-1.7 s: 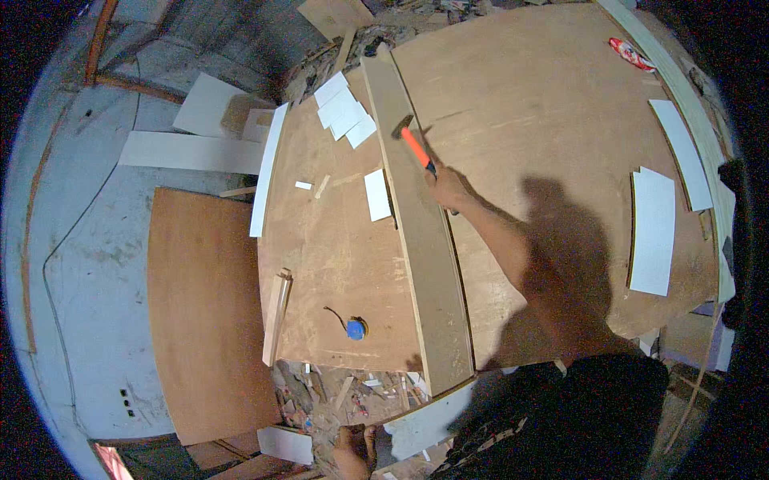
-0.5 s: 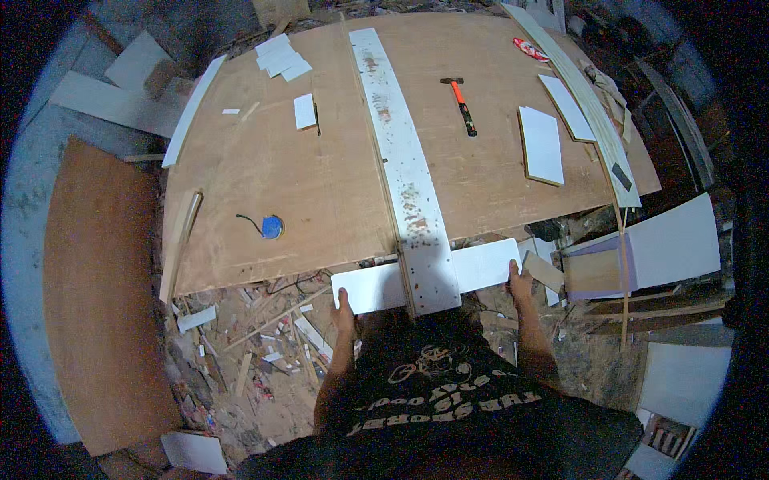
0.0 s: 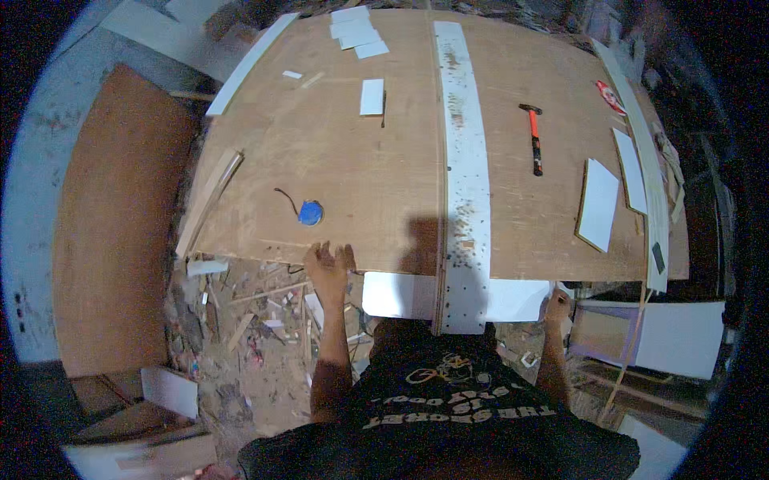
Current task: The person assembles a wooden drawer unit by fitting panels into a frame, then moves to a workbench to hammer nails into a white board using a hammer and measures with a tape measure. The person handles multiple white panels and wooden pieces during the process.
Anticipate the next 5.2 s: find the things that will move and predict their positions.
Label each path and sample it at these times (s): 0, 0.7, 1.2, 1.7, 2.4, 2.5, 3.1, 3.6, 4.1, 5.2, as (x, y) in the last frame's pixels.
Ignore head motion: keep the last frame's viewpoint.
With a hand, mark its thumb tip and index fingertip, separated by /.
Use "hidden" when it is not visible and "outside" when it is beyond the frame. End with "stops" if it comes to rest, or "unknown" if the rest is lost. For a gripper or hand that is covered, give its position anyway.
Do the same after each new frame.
T-shaped white guide board: (466, 162) (455, 137) (455, 137) (455, 137) (491, 171) (492, 172) (489, 171) (487, 170) (490, 177) (482, 177)
blue tape measure: (311, 212) (363, 233) (308, 164) (335, 137) (335, 138) (334, 137) (335, 137) (331, 135) stops
left hand: (343, 250)/(322, 247) (376, 240)/(371, 212) (312, 155)/(310, 155) (338, 130)/(334, 131) (337, 132)/(334, 133) (336, 131)/(334, 132) (337, 131)/(333, 134) (336, 130)/(332, 130) (337, 127)/(330, 131) (328, 136)/(327, 133)
right hand: (554, 288)/(554, 293) (365, 223)/(362, 202) (422, 142)/(427, 144) (509, 197)/(511, 196) (547, 331)/(533, 341) (547, 331)/(532, 342) (542, 328)/(528, 341) (540, 325)/(525, 340) (539, 329)/(525, 341) (534, 332)/(520, 344)

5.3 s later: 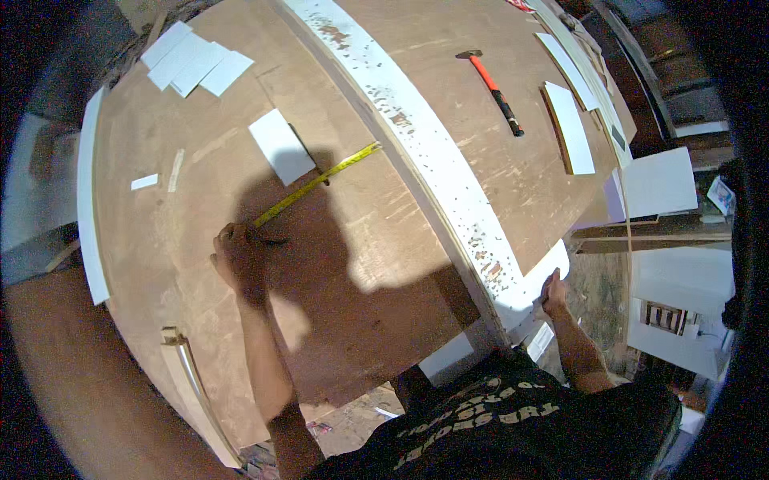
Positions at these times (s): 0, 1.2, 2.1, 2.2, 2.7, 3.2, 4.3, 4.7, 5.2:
orange-handled hammer: (495, 90) hidden (516, 136) (537, 177) (558, 235) (550, 262) (535, 262) (530, 257) (507, 121)
T-shaped white guide board: (430, 149) (373, 186) (411, 188) (412, 182) (409, 167) stops
blue tape measure: (243, 234) (277, 354) stops
left hand: (247, 237)/(242, 233) (319, 331)/(276, 333) (439, 247)/(407, 241) (443, 243)/(411, 236) (451, 242)/(415, 235) (447, 242)/(414, 237) (443, 241)/(412, 231) (442, 241)/(409, 236) (445, 247)/(411, 242)
right hand: (557, 267)/(552, 285) (522, 295)/(521, 284) (485, 140)/(493, 147) (509, 181)/(511, 182) (537, 238)/(535, 223) (541, 268)/(539, 254) (529, 269)/(532, 259) (522, 264)/(525, 257) (483, 135)/(479, 121)

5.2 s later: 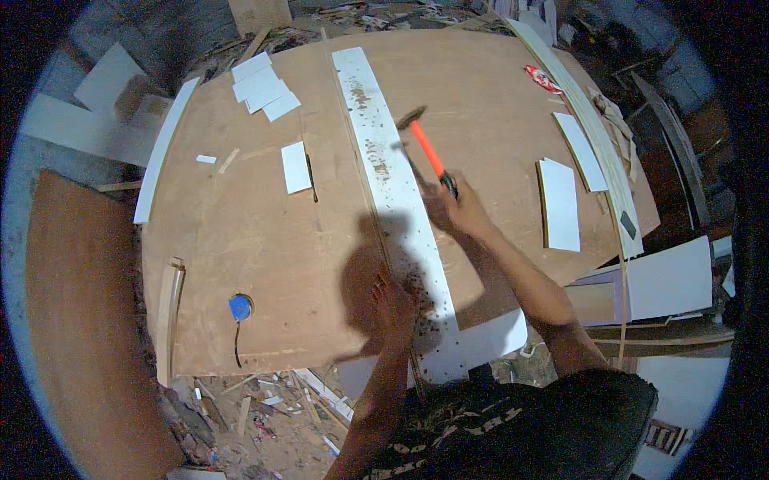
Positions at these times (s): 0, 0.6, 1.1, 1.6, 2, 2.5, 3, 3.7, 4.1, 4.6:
orange-handled hammer: (434, 162) (397, 102) (418, 119) (474, 205) (404, 96) (365, 65) (438, 198) (487, 345) (470, 346) (508, 269)
T-shaped white guide board: (399, 210) (399, 210) (399, 210) (395, 215) (394, 205) (386, 189) (392, 193) (404, 224) stops
left hand: (406, 283)/(378, 270) (404, 283)/(377, 267) (407, 284)/(377, 269) (398, 283)/(375, 269) (401, 290)/(377, 279) (402, 302)/(377, 293) (401, 290)/(379, 274) (421, 346)/(398, 322) (424, 342)/(401, 317) (251, 299)/(223, 288)
right hand: (441, 185)/(445, 175) (406, 124)/(415, 124) (425, 144)/(431, 143) (474, 226)/(476, 227) (411, 111)/(416, 112) (375, 80)/(380, 79) (445, 224)/(443, 214) (486, 363)/(492, 355) (478, 363)/(485, 360) (534, 258)/(539, 255)

